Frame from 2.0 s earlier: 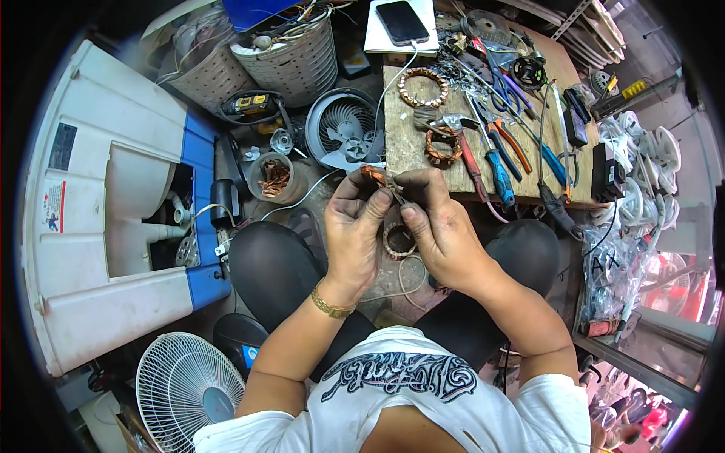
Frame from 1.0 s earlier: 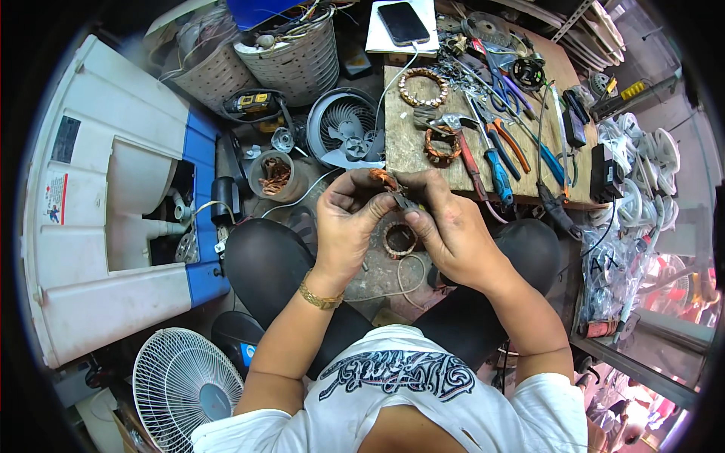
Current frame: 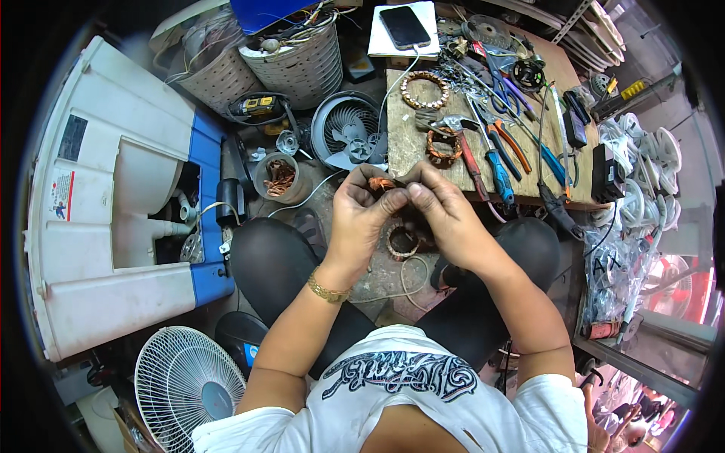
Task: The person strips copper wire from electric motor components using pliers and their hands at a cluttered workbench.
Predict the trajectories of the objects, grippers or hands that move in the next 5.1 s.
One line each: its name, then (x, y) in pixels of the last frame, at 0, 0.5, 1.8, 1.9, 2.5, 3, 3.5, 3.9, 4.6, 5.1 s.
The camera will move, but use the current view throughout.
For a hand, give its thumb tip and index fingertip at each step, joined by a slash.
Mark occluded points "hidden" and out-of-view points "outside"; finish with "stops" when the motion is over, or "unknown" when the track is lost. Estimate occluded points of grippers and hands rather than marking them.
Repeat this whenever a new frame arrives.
yellow and black utility knife: (408, 188) (411, 187) (519, 192) (535, 184) (481, 185) (458, 190) (423, 190) (424, 186) (422, 177) (451, 210)
copper motor winding coil: (443, 146) (443, 146) (443, 146) (443, 146) (436, 180) (409, 168) (383, 155) (389, 154) (387, 148) (396, 153)
left hand: (404, 192)/(393, 179) (383, 191)/(388, 174) (327, 132)/(330, 117) (380, 149)/(387, 131) (445, 184)/(444, 175) (399, 173)/(418, 166) (392, 167)/(394, 145) (394, 168)/(396, 147) (402, 166)/(396, 140) (393, 153)/(402, 142)
right hand: (410, 186)/(404, 190) (412, 187)/(411, 186) (547, 153)/(534, 132) (575, 146)/(560, 131) (461, 199)/(464, 177) (428, 196)/(435, 179) (420, 204)/(420, 161) (421, 203)/(419, 161) (419, 194)/(420, 158) (447, 176)/(420, 163)

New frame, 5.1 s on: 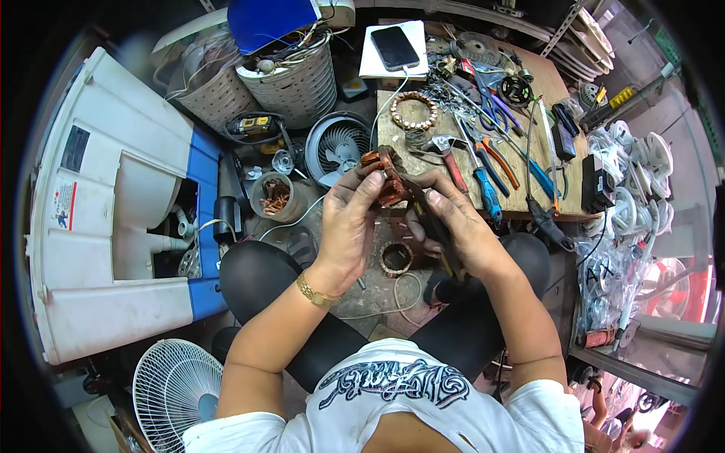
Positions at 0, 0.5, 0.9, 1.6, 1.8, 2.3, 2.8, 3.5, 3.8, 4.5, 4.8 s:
yellow and black utility knife: (434, 230) (413, 199) (418, 192) (415, 200) (412, 201) (418, 195) (435, 222) (422, 193) (450, 233) (456, 185) (469, 150)
copper motor winding coil: (384, 176) (387, 171) (388, 163) (382, 162) (381, 163) (381, 164) (389, 163) (381, 163) (406, 171) (424, 179) (438, 172)
left hand: (378, 177)/(387, 166) (395, 191)/(396, 175) (398, 185)/(399, 166) (390, 185)/(389, 172) (394, 188)/(391, 176) (400, 190)/(393, 179) (401, 184)/(398, 175) (403, 188)/(397, 178) (405, 176)/(407, 165) (412, 171)/(417, 155) (417, 169)/(415, 159)
right hand: (429, 198)/(404, 186) (411, 209)/(409, 169) (418, 201)/(411, 174) (416, 208)/(416, 164) (409, 210)/(412, 165) (413, 203)/(408, 178) (426, 192)/(409, 189) (420, 193)/(409, 177) (447, 178)/(427, 180) (433, 192)/(446, 168) (449, 162)/(451, 149)

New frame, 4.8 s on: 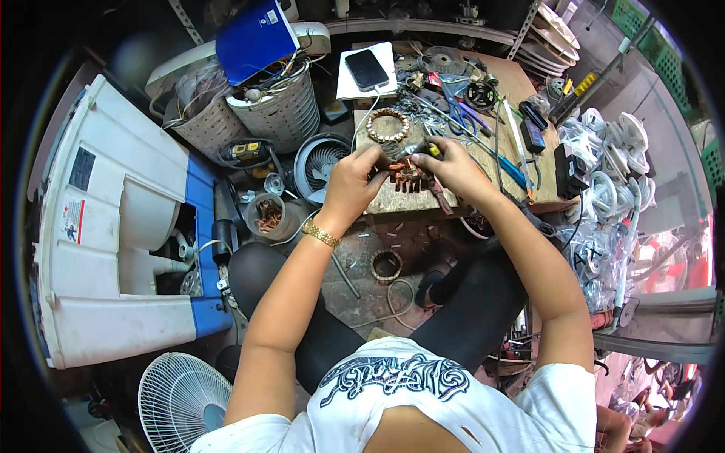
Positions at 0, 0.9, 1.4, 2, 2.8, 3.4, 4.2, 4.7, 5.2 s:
yellow and black utility knife: (431, 151) (413, 169) (408, 174) (428, 187) (442, 165) (425, 157) (431, 147) (424, 137) (419, 138)
copper motor winding coil: (406, 173) (390, 182) (377, 185) (413, 226) (404, 180) (390, 153) (401, 156) (397, 148) (385, 139)
left hand: (385, 172)/(383, 164) (385, 183)/(378, 183) (381, 182)/(373, 179) (366, 184)/(361, 175) (346, 181)/(342, 189) (378, 154)/(387, 145) (398, 161)/(400, 156) (393, 155)/(395, 146) (377, 143)/(377, 134)
right hand: (413, 163)/(415, 152) (394, 184)/(401, 166) (400, 188)/(407, 171) (403, 200)/(404, 200) (419, 176)/(415, 156) (400, 160)/(415, 141) (408, 151)/(407, 152) (406, 141)/(409, 142) (394, 147)/(394, 141)

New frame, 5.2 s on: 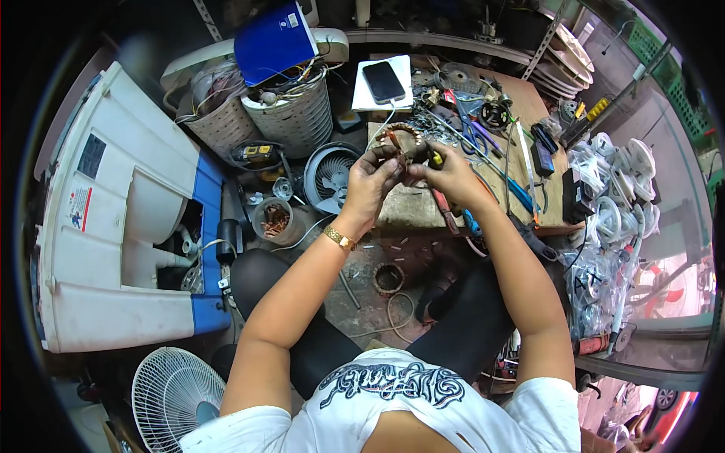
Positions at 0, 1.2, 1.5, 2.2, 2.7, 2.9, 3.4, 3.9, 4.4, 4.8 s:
yellow and black utility knife: (435, 159) (462, 181) (436, 174) (410, 185) (403, 191) (392, 197) (381, 195) (423, 178) (425, 182) (334, 162)
copper motor winding coil: (401, 156) (432, 188) (395, 205) (380, 199) (373, 192) (367, 189) (362, 187) (381, 213) (365, 219) (358, 239)
left hand: (393, 160)/(394, 151) (327, 175)/(321, 167) (397, 215)/(396, 192) (365, 197)/(376, 186) (360, 193)/(364, 178) (357, 195)/(359, 181) (367, 199)/(358, 185) (363, 189)/(381, 188) (385, 221)/(382, 207) (366, 230)/(370, 224)
right hand: (410, 166)/(410, 159) (445, 158)/(445, 161) (411, 170)/(411, 174) (383, 194)/(391, 193) (406, 187)/(403, 181) (392, 193)/(385, 183) (384, 203)/(379, 188) (399, 186)/(400, 165) (407, 194)/(415, 184) (319, 180)/(331, 164)

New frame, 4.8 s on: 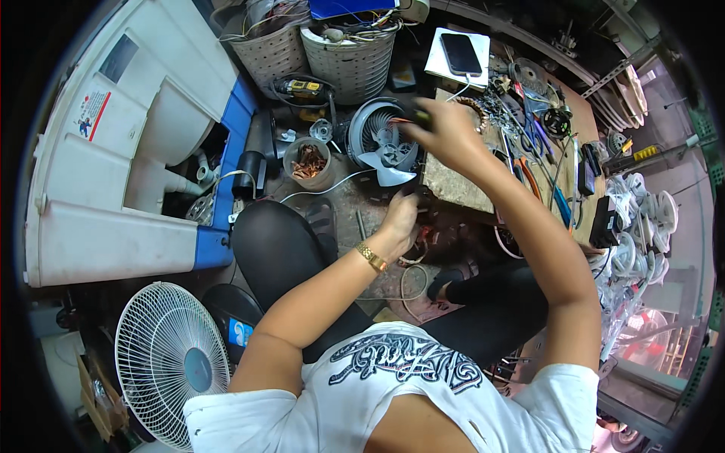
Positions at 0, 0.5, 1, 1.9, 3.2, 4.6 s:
yellow and black utility knife: (419, 117) (458, 154) (508, 172) (515, 184) (463, 171) (499, 159)
copper motor winding coil: (412, 204) (428, 181) (448, 191) (459, 201) (447, 155) (433, 161)
left hand: (424, 196)/(429, 191) (437, 188)/(427, 167) (449, 189)/(450, 174) (452, 184)/(459, 184) (448, 169)/(441, 164) (423, 153)/(432, 145)
right hand: (399, 131)/(413, 118) (434, 179)/(443, 167) (487, 180)/(484, 177) (490, 167)/(493, 168) (465, 179)/(467, 159) (486, 160)/(489, 152)

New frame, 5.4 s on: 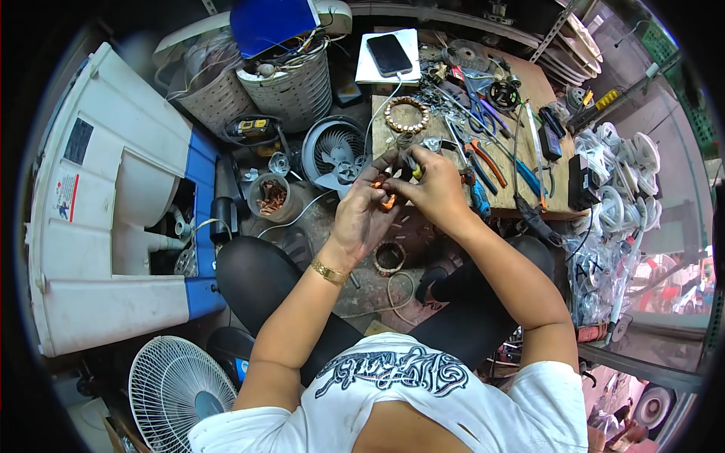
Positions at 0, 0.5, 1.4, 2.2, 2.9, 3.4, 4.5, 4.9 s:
yellow and black utility knife: (413, 169) (434, 161) (443, 168) (407, 183) (457, 159) (455, 162) (422, 163) (395, 177)
copper motor winding coil: (385, 195) (396, 179) (390, 178) (377, 202) hidden hidden (368, 159) (366, 161)
left hand: (382, 195)/(394, 156) (389, 203)/(395, 154) (387, 182)/(381, 179) (379, 192)/(384, 199) (352, 155)/(364, 137) (388, 186)/(399, 163) (367, 164)/(376, 152) (382, 173)/(377, 156)
right hand: (396, 184)/(409, 163) (401, 166)/(406, 156) (410, 168)/(409, 159) (409, 200)/(412, 170) (459, 173)/(463, 154) (458, 174)/(457, 162) (419, 165)/(416, 137) (397, 187)/(394, 149)

